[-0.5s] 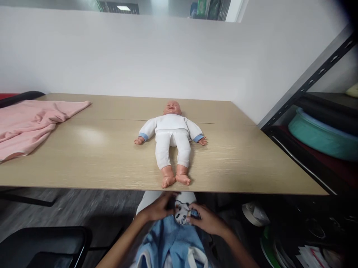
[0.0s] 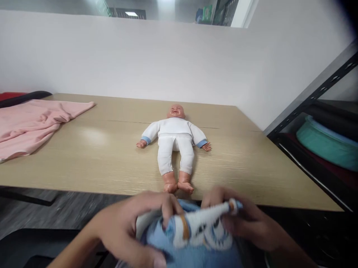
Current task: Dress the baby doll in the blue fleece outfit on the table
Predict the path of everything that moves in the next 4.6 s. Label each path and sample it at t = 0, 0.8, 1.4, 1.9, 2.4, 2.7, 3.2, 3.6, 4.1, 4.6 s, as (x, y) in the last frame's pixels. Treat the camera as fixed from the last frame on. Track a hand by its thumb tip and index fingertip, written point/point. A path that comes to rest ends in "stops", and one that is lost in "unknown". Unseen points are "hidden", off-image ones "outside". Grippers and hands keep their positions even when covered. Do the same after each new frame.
blue fleece overalls: (193, 240) (174, 143) (180, 140) (179, 136) (181, 137) (180, 152) (177, 150) (177, 156) (174, 176) (175, 175)
left hand: outside/(163, 241) (166, 128)/(167, 128) (167, 134)/(173, 135) (167, 122)/(172, 129) (166, 140)/(163, 144) (170, 159)/(178, 153) (168, 143)/(169, 142) (166, 148)/(166, 139) (162, 176)/(160, 173) (161, 170)/(163, 159)
right hand: (222, 219)/(214, 217) (178, 135)/(171, 128) (182, 138)/(175, 134) (181, 147)/(170, 138) (186, 138)/(175, 143) (183, 163)/(174, 149) (178, 148)/(175, 141) (175, 150)/(174, 145) (175, 171)/(176, 168) (174, 170)/(170, 161)

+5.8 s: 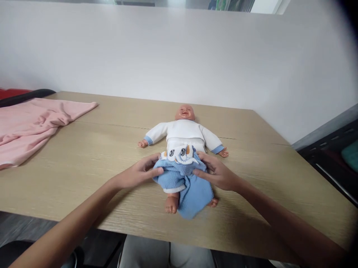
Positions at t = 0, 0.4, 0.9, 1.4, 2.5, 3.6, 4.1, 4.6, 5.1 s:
blue fleece overalls: (183, 177) (189, 176) (194, 177) (193, 178) (195, 174) (208, 193) (204, 184) (207, 179) (200, 175)
left hand: (167, 169)/(172, 161) (183, 154)/(183, 142) (202, 165)/(204, 159) (199, 180)/(209, 178) (191, 182)/(199, 176) (205, 193)/(206, 175) (204, 187)/(210, 168) (212, 189)/(208, 165) (202, 179)/(203, 174)
right hand: (193, 173)/(190, 162) (211, 168)/(200, 154) (206, 178)/(208, 181) (212, 198)/(209, 194) unknown

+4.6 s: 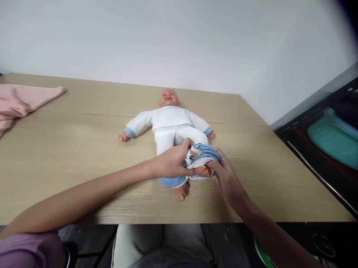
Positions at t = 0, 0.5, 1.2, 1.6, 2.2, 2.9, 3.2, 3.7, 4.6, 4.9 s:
blue fleece overalls: (193, 164) (187, 161) (180, 153) (180, 157) (175, 155) (174, 149) (173, 148) (169, 152) (169, 149) (169, 147)
left hand: (197, 173)/(194, 151) (188, 165)/(190, 160) (161, 140)/(160, 140) (158, 141)/(159, 144) (161, 135)/(159, 132) (152, 136)/(154, 136) (151, 133)/(155, 134) (151, 127)/(154, 128) (152, 137)/(153, 133) (155, 129)/(154, 133)
right hand: (206, 159)/(207, 157) (204, 168)/(198, 155) (193, 134)/(193, 137) (194, 138)/(192, 135) (192, 135)/(193, 134) (195, 139)/(193, 136) (195, 133)/(191, 132) (192, 135)/(191, 135) (190, 142)/(191, 140) (193, 133)/(188, 133)

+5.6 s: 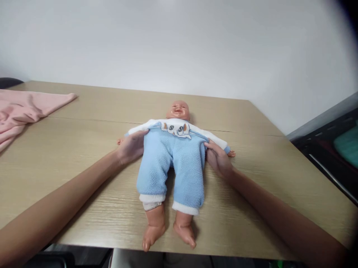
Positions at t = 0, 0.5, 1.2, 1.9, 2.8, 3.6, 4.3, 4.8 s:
left hand: (152, 131)/(159, 134) (154, 131)/(155, 131) (146, 128)/(145, 128) (147, 140)/(146, 137) (138, 126)/(139, 129) (153, 115)/(152, 119) unknown
right hand: (203, 142)/(198, 141) (200, 142)/(203, 144) (163, 110)/(163, 110) (152, 124)/(142, 118) (150, 126)/(157, 131) (160, 117)/(165, 122) (166, 115)/(171, 120) (194, 130)/(194, 129)

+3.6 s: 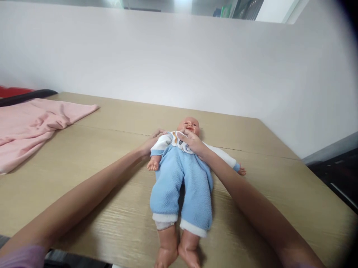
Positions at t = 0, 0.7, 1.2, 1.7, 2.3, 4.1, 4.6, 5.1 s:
right hand: (176, 132)/(179, 137) (181, 131)/(185, 135) (206, 147)/(206, 145) (230, 163)/(237, 151) (208, 154)/(206, 145) unknown

